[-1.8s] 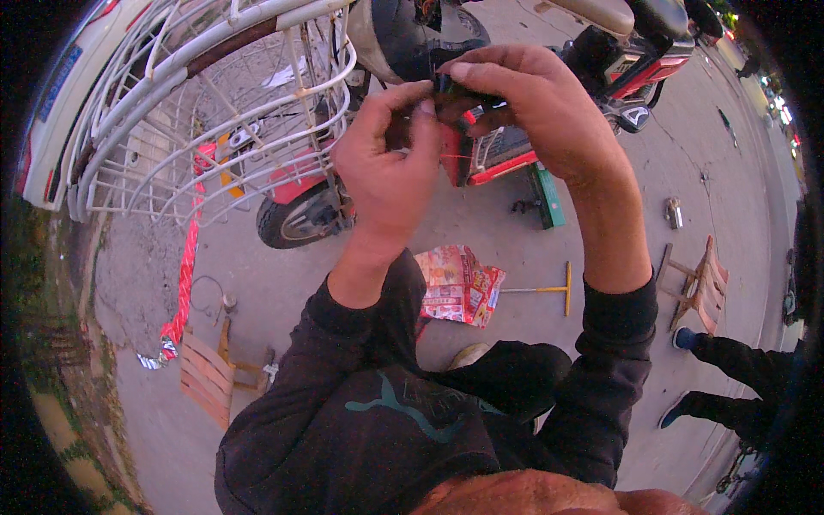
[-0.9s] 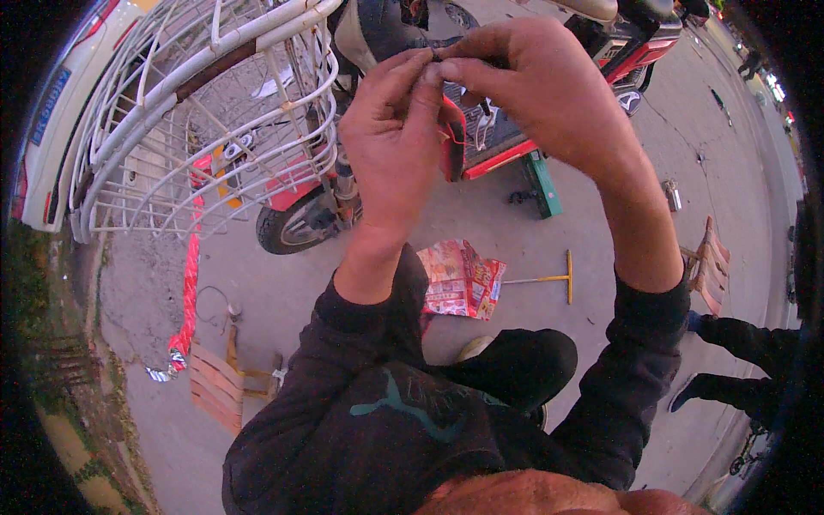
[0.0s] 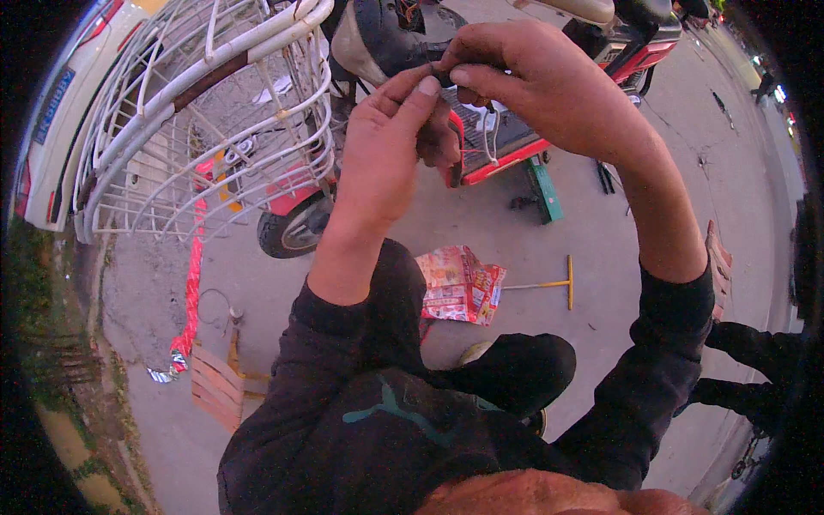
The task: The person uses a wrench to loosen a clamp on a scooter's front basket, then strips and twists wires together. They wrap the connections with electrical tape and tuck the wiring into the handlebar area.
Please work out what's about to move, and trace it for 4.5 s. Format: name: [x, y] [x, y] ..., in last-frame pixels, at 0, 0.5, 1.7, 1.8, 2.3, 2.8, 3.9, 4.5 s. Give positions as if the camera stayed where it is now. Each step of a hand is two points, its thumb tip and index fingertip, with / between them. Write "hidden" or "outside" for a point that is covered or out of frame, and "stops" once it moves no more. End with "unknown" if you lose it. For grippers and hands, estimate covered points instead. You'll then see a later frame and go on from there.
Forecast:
short red wire: [445, 109] [450, 114] [455, 115] [455, 115] [452, 115] [450, 120] hidden [461, 119]
left hand: [427, 85]/[445, 77] [442, 86]/[443, 79] [439, 78]/[453, 70] [442, 79]/[450, 71] [459, 82]/[439, 89] [452, 90]/[450, 90] [457, 98]/[444, 84] [457, 94]/[453, 94]
right hand: [463, 71]/[453, 62] [475, 64]/[501, 73] [467, 65]/[476, 68] [467, 60]/[482, 60] [452, 56]/[482, 64] [454, 67]/[483, 69] [463, 103]/[468, 97] [442, 74]/[475, 89]

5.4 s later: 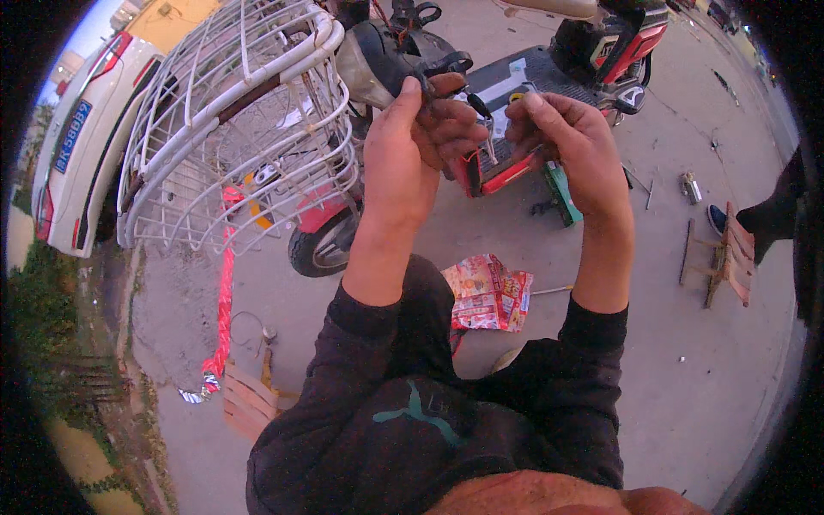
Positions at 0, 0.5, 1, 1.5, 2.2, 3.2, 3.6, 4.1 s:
short red wire: [451, 126] [441, 110] [438, 107] [436, 106] [454, 116] [454, 130] [441, 160] [383, 176]
small piece of black tape: [529, 89] [474, 103] [438, 92] hidden hidden hidden hidden hidden
left hand: [406, 80]/[451, 82] [425, 99]/[457, 82] [434, 104]/[442, 88] [415, 105]/[424, 96] [424, 76]/[455, 63] [400, 90]/[430, 85] [373, 140]/[398, 105] [396, 171]/[390, 160]
right hand: [529, 96]/[510, 115] [486, 109]/[469, 123] [446, 110]/[436, 116] [454, 94]/[445, 97] [473, 88]/[453, 103] [508, 102]/[519, 96] [519, 92]/[526, 92] [537, 99]/[525, 96]

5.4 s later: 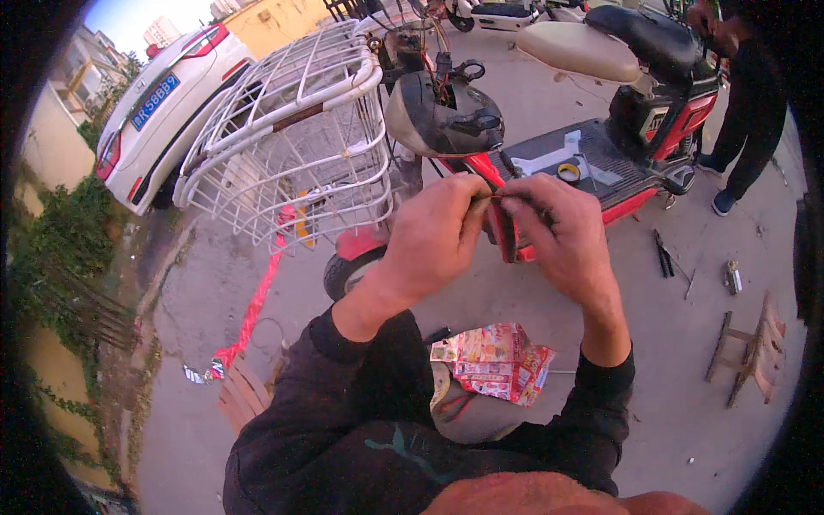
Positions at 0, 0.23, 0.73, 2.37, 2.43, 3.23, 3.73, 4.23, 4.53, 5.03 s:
short red wire: [496, 197] [515, 175] [499, 163] [463, 112] [468, 111] [490, 97] [487, 99] [487, 96] stops
left hand: [479, 203]/[478, 188] [495, 183]/[492, 169] [493, 168]/[482, 155] [455, 129]/[446, 116] [455, 122]/[447, 112] [470, 101]/[481, 90] [476, 96]/[479, 87] [472, 98]/[472, 85] [473, 95]/[474, 83] [472, 102]/[480, 86]
right hand: [511, 207]/[508, 193] [534, 178]/[534, 171] [524, 77]/[518, 78] [494, 103]/[500, 97] [494, 108]/[501, 103] [500, 99]/[489, 103] [498, 100]/[485, 100] [502, 164]/[520, 166] [506, 167]/[520, 164] [499, 99]/[501, 90]

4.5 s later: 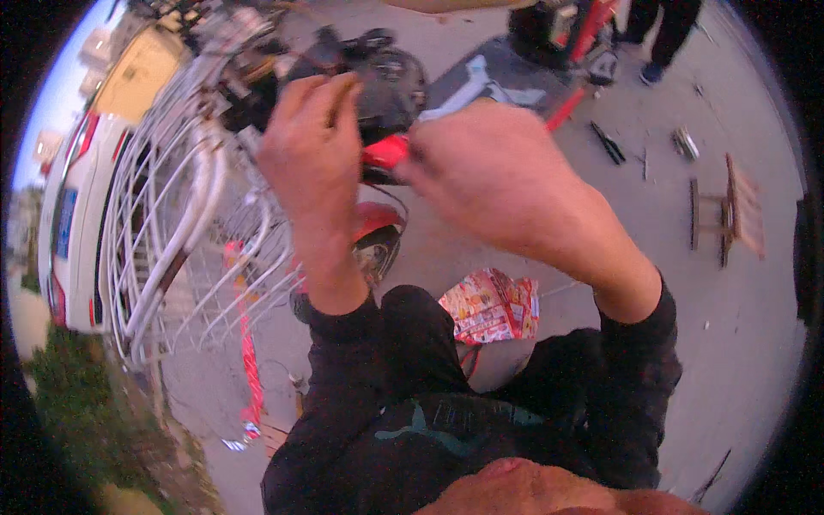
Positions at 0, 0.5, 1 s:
short red wire: [361, 82] [359, 78] [360, 66]
right hand: [415, 166]/[430, 152] [376, 84]/[375, 70] [373, 72]/[383, 60]

